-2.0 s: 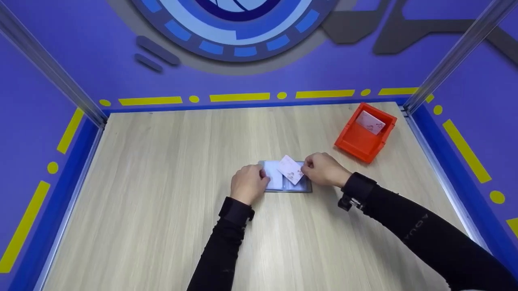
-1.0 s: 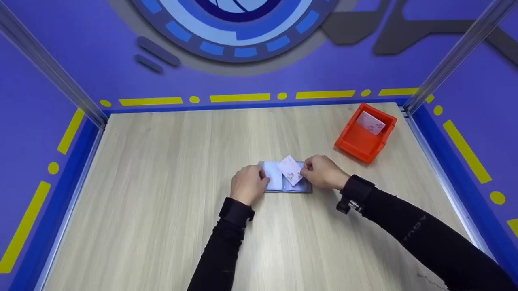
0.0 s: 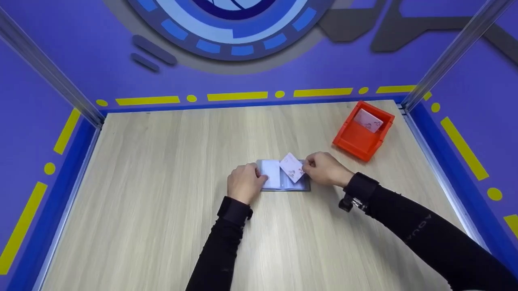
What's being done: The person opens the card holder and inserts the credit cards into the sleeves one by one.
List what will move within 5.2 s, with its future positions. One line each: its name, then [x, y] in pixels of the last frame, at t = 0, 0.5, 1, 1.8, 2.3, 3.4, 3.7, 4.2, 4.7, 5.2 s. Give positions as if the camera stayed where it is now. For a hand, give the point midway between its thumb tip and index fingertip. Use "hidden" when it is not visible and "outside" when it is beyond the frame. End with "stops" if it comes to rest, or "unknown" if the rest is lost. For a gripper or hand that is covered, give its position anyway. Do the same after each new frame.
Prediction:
pale pink credit card: [292, 167] [291, 168] [287, 169] [281, 171] [278, 171] [272, 172] stops
right hand: [308, 172] [309, 174] [305, 177] [297, 183] [294, 183] [286, 182] [297, 166] stops

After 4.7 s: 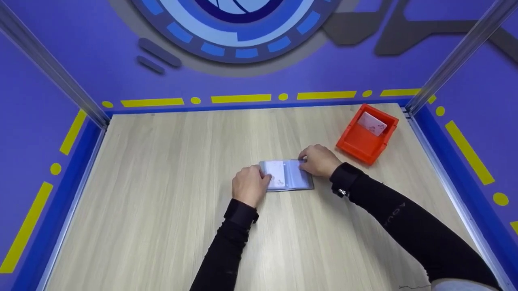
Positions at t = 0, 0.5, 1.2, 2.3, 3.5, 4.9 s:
right hand: [302, 166] [301, 167] [302, 168] [284, 164] [293, 161] [384, 129]

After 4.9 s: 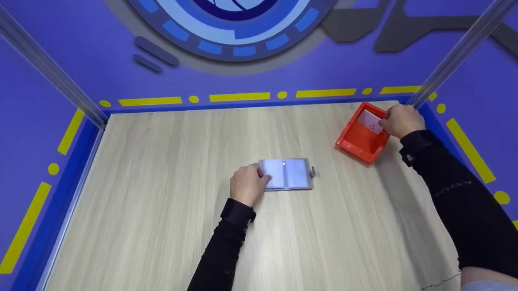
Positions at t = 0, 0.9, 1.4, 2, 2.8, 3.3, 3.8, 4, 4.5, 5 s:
pale pink credit card: [372, 122] [372, 122] [374, 121] [380, 114] [327, 121] [297, 155] [295, 169] [295, 170] [292, 170] [286, 169]
right hand: [384, 127] [386, 126] [389, 126] [393, 123] [340, 137] [312, 169] [309, 181] [310, 181] [309, 181] [304, 179]

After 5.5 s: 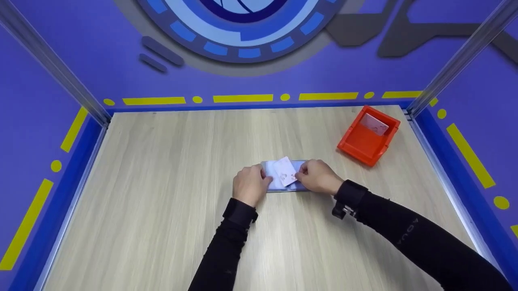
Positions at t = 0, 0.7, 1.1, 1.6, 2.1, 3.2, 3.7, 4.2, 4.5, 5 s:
pale pink credit card: [286, 171] [281, 173] [280, 174] stops
right hand: [302, 181] [296, 186] [295, 186] [293, 187] [290, 187] [294, 177] [313, 164] [321, 169] [324, 168] [311, 163]

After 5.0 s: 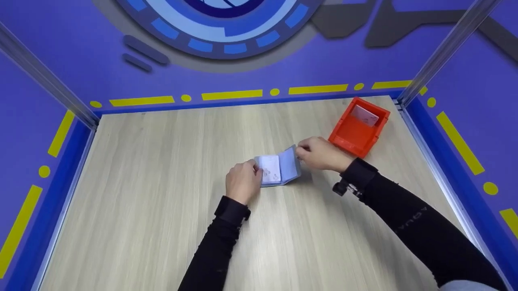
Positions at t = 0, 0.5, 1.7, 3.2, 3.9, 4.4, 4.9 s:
gray card holder with clear sleeves: [279, 168] [271, 170] [267, 169] [279, 135] [268, 159] [274, 164] [270, 165]
left hand: [263, 174] [263, 175] [258, 169] [252, 169] [253, 170] [271, 170] [264, 167]
right hand: [301, 158] [276, 157] [275, 174] [280, 140] [268, 169] [288, 165] [284, 173]

